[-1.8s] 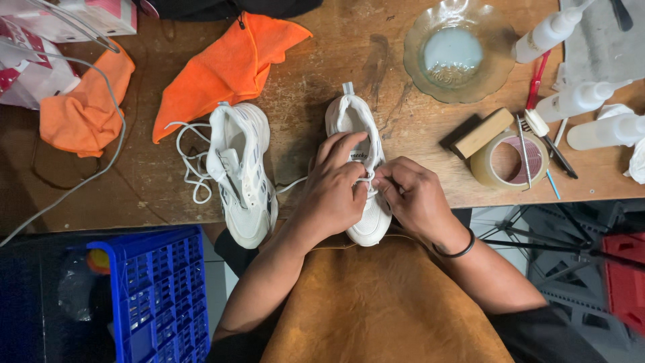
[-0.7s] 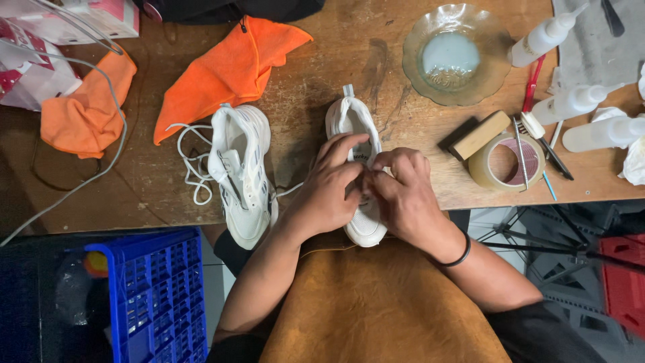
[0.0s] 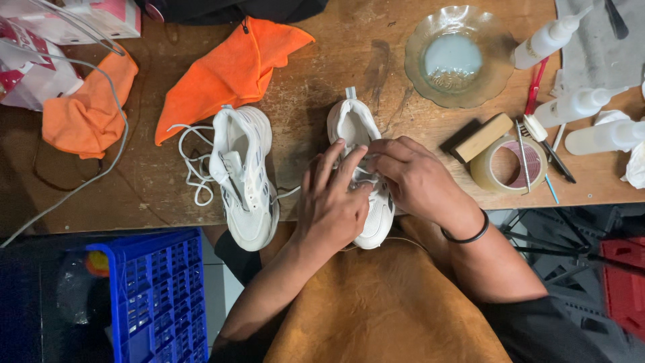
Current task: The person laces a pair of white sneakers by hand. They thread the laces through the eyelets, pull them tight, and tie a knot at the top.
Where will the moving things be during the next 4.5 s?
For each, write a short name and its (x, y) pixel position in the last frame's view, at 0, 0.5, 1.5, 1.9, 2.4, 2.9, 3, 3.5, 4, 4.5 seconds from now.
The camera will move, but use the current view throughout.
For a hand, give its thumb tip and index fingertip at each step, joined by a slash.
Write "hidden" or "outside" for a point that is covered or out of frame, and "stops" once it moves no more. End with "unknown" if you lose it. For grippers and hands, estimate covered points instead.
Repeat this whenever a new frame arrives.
white sneaker: (361, 169) (361, 170) (358, 174) (357, 175) (349, 175) (354, 174) stops
white shoelace: (367, 177) (362, 177) (319, 183) (318, 185) (343, 192) (341, 186) (340, 187) (342, 186) stops
left hand: (366, 191)/(367, 190) (364, 186)/(366, 187) (92, 198)/(104, 199) (157, 171)/(155, 158) (329, 191)/(334, 173) (336, 185)/(336, 188) (336, 185)/(336, 186) (336, 186)/(337, 187) (338, 183)/(338, 183) (339, 180)/(342, 177)
right hand: (373, 169)/(370, 168) (365, 180)/(364, 171) (384, 165)/(371, 171) (382, 165)/(367, 171) (362, 184)/(355, 181) (360, 183)/(363, 173) (361, 182)/(364, 173) (360, 182)/(361, 173) (363, 181)/(360, 174) (365, 180)/(360, 171)

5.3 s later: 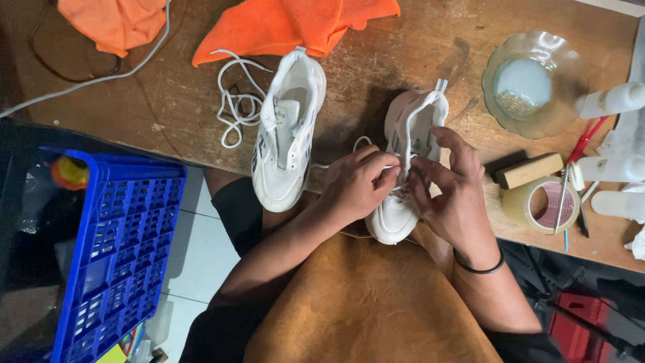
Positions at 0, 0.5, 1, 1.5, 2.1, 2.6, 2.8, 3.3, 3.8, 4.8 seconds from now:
white sneaker: (407, 165) (407, 165) (409, 166) (408, 167) (414, 166) (421, 165) (426, 168) (427, 168) (445, 170) (421, 169)
white shoelace: (398, 176) (398, 178) (399, 178) (400, 179) (414, 171) (438, 167) (444, 168) (446, 172) (452, 193) (415, 177)
left hand: (397, 166)/(398, 162) (396, 165)/(400, 165) (399, 165)/(403, 162) (399, 162)/(406, 165) (404, 157)/(411, 163) (413, 178)/(411, 181) (418, 172)/(411, 178) (411, 171)/(422, 172) (419, 196)/(420, 192) (417, 163)/(424, 150)
right hand: (414, 175)/(413, 165) (413, 171)/(412, 164) (417, 169)/(417, 164) (411, 173)/(416, 164) (462, 164)/(462, 163) (551, 163)/(553, 161) (603, 166)/(609, 170) outside (601, 202)/(615, 189) (420, 175)/(442, 156)

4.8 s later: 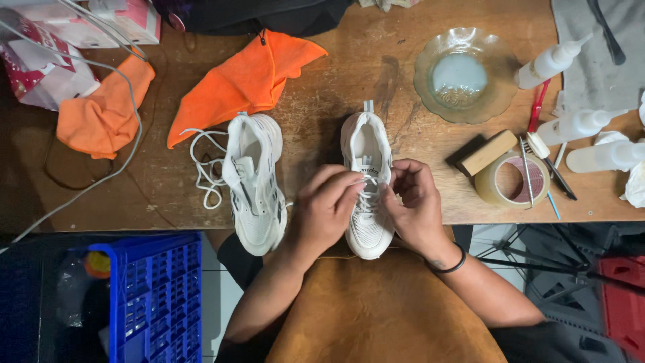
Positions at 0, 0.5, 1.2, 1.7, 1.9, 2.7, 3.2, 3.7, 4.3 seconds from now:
white sneaker: (368, 185) (369, 183) (367, 183) (354, 188) (352, 181) (357, 183) stops
white shoelace: (368, 192) (373, 191) (358, 192) (352, 194) (350, 191) (357, 193) (363, 198) (364, 187) (366, 190)
left hand: (355, 182)/(358, 169) (376, 180)/(376, 172) (334, 186)/(338, 183) (343, 209)/(344, 207) (349, 211)/(349, 210) (349, 174)/(349, 171) (364, 168)/(360, 177) (361, 174)/(359, 175) (363, 187)/(365, 187)
right hand: (381, 187)/(394, 164) (381, 188)/(392, 169) (370, 162)/(364, 152) (346, 169)/(350, 151) (348, 165)/(348, 148) (368, 165)/(379, 145) (365, 181)/(372, 154) (371, 180)/(374, 160) (371, 187)/(370, 188)

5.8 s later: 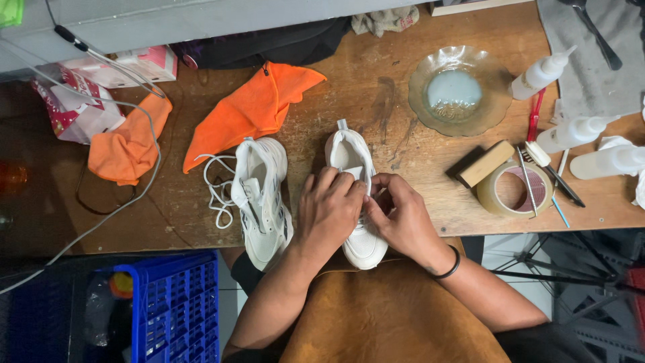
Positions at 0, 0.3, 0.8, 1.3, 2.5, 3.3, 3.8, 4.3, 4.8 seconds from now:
white shoelace: (363, 209) (364, 208) (362, 206) (362, 204) (368, 198) (372, 208) (371, 213) (373, 219) (372, 224)
left hand: (363, 186)/(356, 192) (360, 187)/(358, 192) (361, 188)/(363, 189) (366, 186)/(364, 182) (344, 202)/(352, 184) (372, 214)/(376, 211) (366, 211)/(373, 218) (369, 213)/(365, 225) (363, 205)/(356, 229)
right hand: (367, 199)/(372, 186) (369, 198)/(371, 187) (371, 193)/(368, 182) (370, 187)/(369, 182) (464, 180)/(465, 175) (393, 205)/(392, 203) (384, 225)/(388, 240) (392, 226)/(393, 236) (392, 243)/(404, 255)

